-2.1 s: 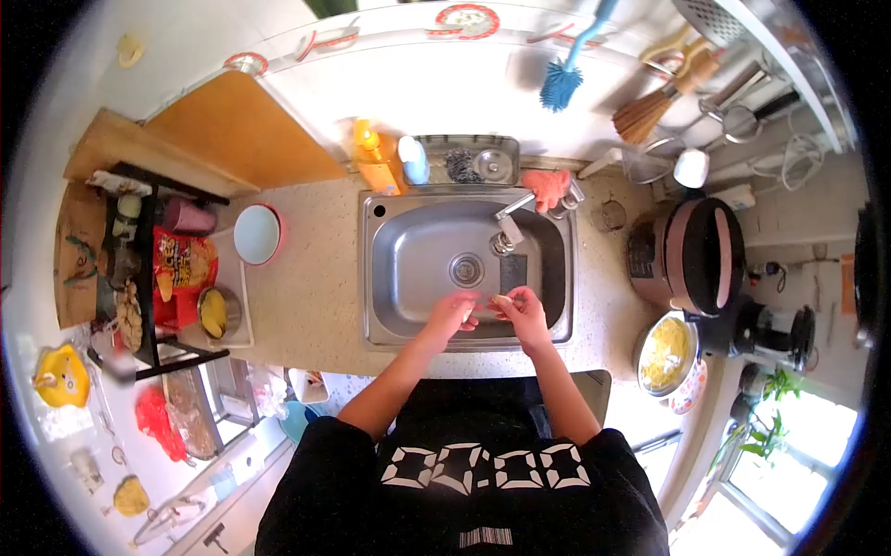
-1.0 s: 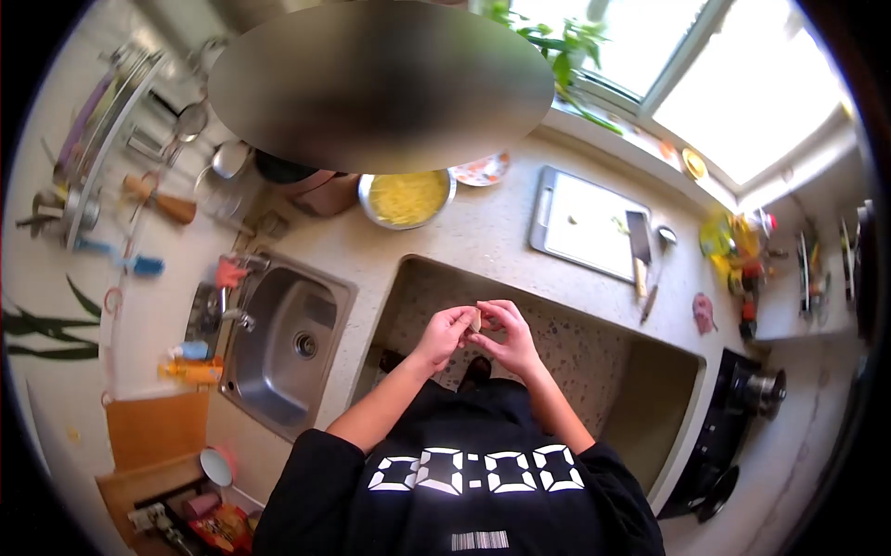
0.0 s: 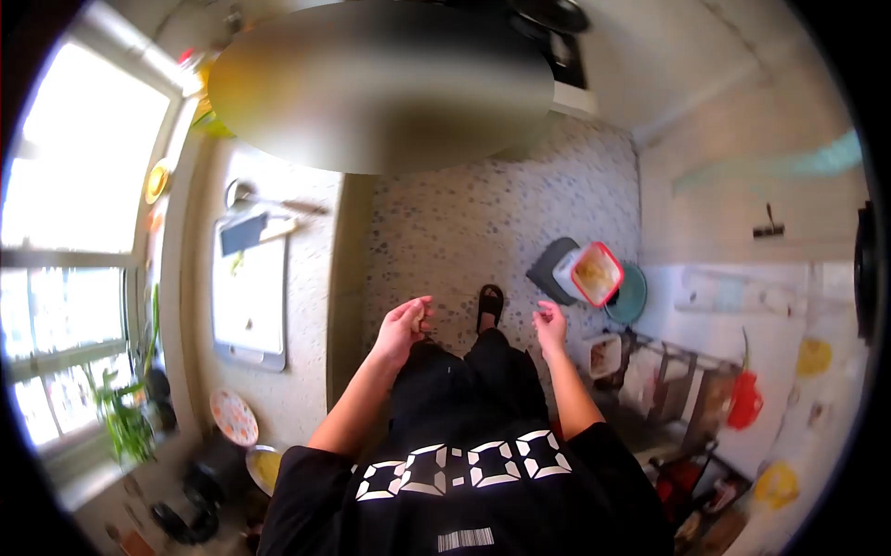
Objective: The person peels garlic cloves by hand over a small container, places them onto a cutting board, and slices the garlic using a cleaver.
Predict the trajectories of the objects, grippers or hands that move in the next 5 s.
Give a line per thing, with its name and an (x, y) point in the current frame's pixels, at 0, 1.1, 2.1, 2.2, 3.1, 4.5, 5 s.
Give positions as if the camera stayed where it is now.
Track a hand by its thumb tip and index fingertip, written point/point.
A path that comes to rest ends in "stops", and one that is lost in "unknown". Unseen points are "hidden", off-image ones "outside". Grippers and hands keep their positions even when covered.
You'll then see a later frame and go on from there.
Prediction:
red-rimmed white waste bin: (592, 274) (596, 271) (483, 173) (443, 147) (259, 122) stops
garlic clove: hidden hidden hidden hidden hidden (218, 115) (236, 98)
garlic clove: (418, 322) (554, 292) (402, 286) (376, 285) (270, 170) (228, 116) hidden
left hand: (418, 301)/(430, 299) (554, 280)/(554, 280) (390, 272)/(398, 258) (360, 269)/(369, 252) (250, 167)/(260, 156) (208, 120)/(217, 112) (229, 104)/(246, 99)
right hand: (533, 313)/(537, 303) (594, 298)/(594, 303) (530, 194)/(524, 194) (499, 168)/(495, 167) (309, 99)/(314, 97) (231, 123)/(229, 114) (237, 103)/(232, 96)

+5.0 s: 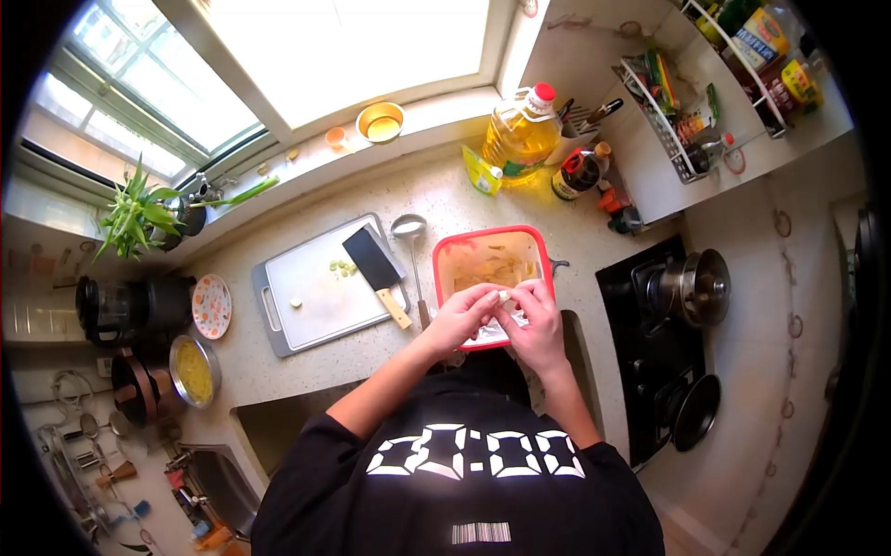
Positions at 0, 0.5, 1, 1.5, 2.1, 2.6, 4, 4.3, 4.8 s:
left hand: (495, 293)/(508, 299) (483, 291)/(496, 314) (500, 299)/(509, 296) (495, 276)/(512, 292) (488, 269)/(501, 275) (476, 258)/(496, 258) (512, 290)/(516, 285) (506, 298)/(512, 294) (510, 289)/(508, 286)
right hand: (497, 309)/(505, 293) (489, 323)/(498, 289) (502, 314)/(497, 276) (510, 308)/(513, 269) (507, 306)/(516, 277) (493, 305)/(505, 282) (505, 306)/(515, 274) (509, 313)/(513, 278) (514, 301)/(511, 266)

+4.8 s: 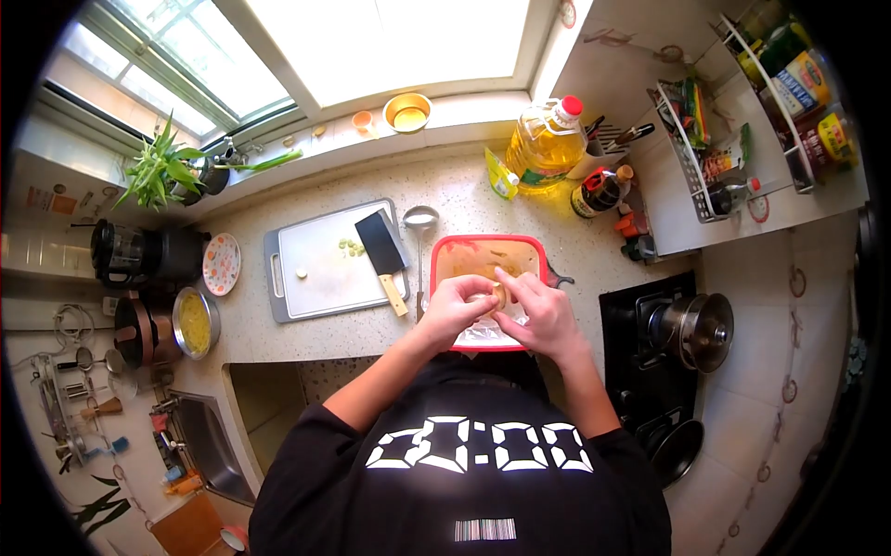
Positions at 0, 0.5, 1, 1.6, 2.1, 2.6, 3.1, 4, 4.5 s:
garlic clove: (498, 295) (494, 284) (495, 286) (491, 288) (495, 280) stops
left hand: (496, 299)/(497, 295) (496, 296)/(493, 291) (495, 298)/(491, 292) (489, 287)/(499, 278) (495, 287)/(501, 268) (491, 284)/(500, 268) (489, 281)/(495, 263) stops
right hand: (497, 311)/(500, 276) (507, 298)/(506, 290) (505, 296)/(507, 294) (513, 291)/(514, 291) (505, 289)/(507, 280) (524, 281)/(522, 281) (515, 287)/(514, 280) (514, 283)/(510, 287) (512, 289)/(511, 288)

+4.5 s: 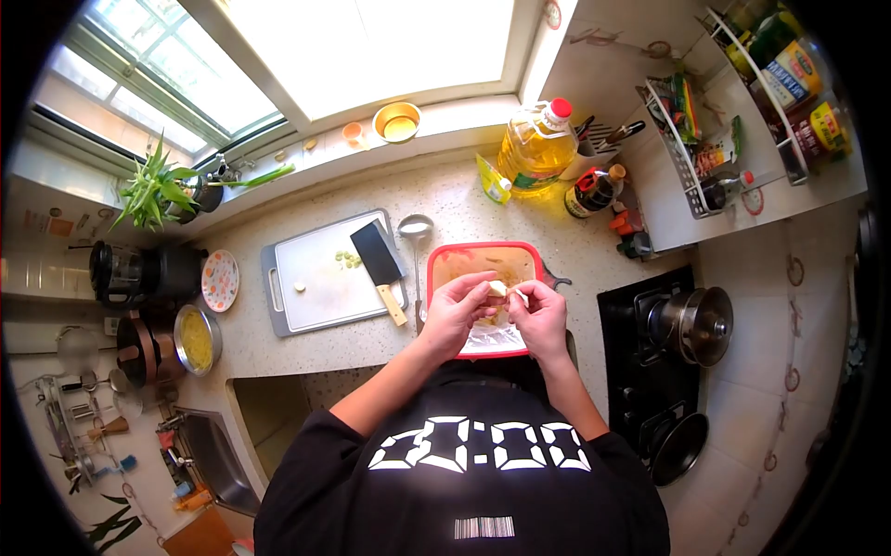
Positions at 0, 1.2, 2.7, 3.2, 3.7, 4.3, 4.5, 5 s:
garlic clove: (497, 288) (491, 292) (475, 301) (349, 289) (296, 291) (303, 298) stops
garlic clove: hidden hidden hidden hidden hidden (319, 281) (376, 282) (485, 286)
left hand: (482, 286)/(491, 274) (484, 286)/(492, 281) (467, 292)/(482, 293) (343, 287)/(351, 283) (303, 291)/(298, 292) (294, 269)/(319, 256) (347, 260)/(387, 248) (469, 280)/(488, 271)
right hand: (508, 296)/(507, 295) (504, 300)/(505, 299) (487, 284)/(488, 281) (463, 285)/(454, 265) (429, 293)/(419, 279) (412, 295)/(404, 276) (418, 300)/(417, 271) (493, 296)/(500, 288)

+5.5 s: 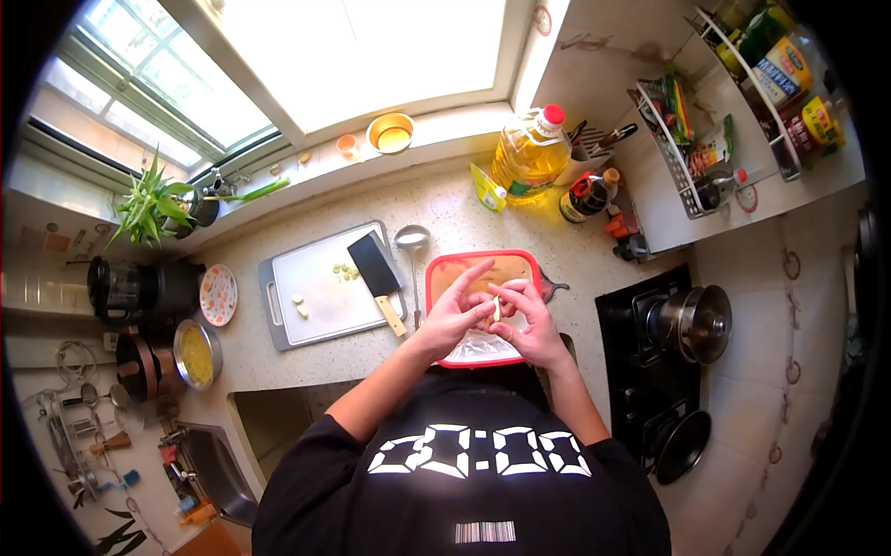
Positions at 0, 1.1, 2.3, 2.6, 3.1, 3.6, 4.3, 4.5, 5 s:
garlic clove: (497, 309) (491, 303) (494, 308) (476, 303) (477, 301) (482, 302) stops
left hand: (491, 304)/(489, 264) (485, 301)/(493, 286) (492, 314)/(496, 303) (478, 309)/(480, 296) (479, 308)/(479, 287) (478, 310)/(482, 299) stops
right hand: (488, 331)/(493, 289) (505, 315)/(506, 310) (511, 306)/(509, 308) (522, 300)/(522, 298) (490, 308)/(490, 305) (490, 304)/(491, 300) stops

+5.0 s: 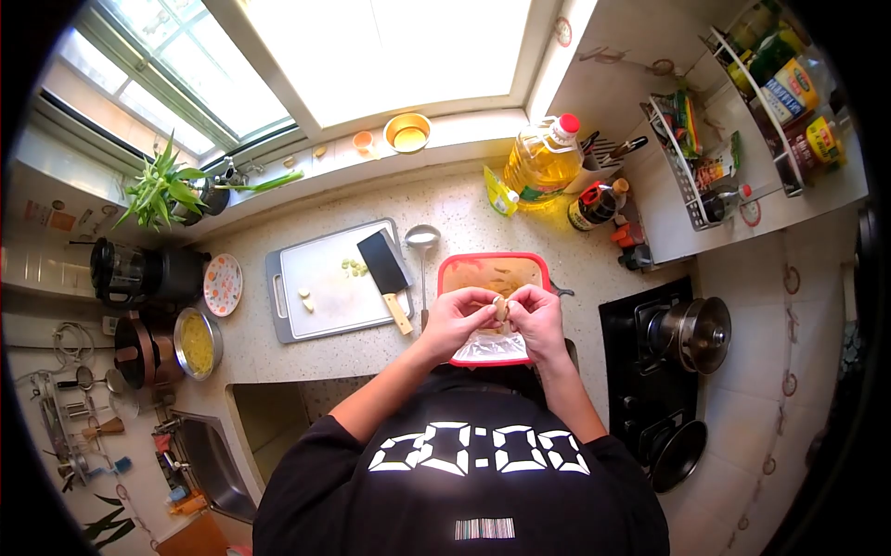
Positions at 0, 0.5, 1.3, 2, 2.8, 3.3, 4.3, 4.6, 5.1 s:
left hand: (493, 306)/(499, 299) (491, 296)/(497, 288) (490, 303)/(493, 289) (492, 309)/(498, 302) (492, 299)/(498, 281) (488, 303)/(494, 281) (494, 313)/(499, 307) (495, 306)/(505, 289) (482, 291)/(491, 274)
right hand: (506, 300)/(508, 304) (513, 307)/(515, 308) (511, 307)/(513, 300) (512, 311)/(515, 314) (514, 315)/(515, 310) (526, 305)/(527, 304) (509, 311)/(514, 309) (516, 308)/(520, 305) (520, 309)/(527, 305)

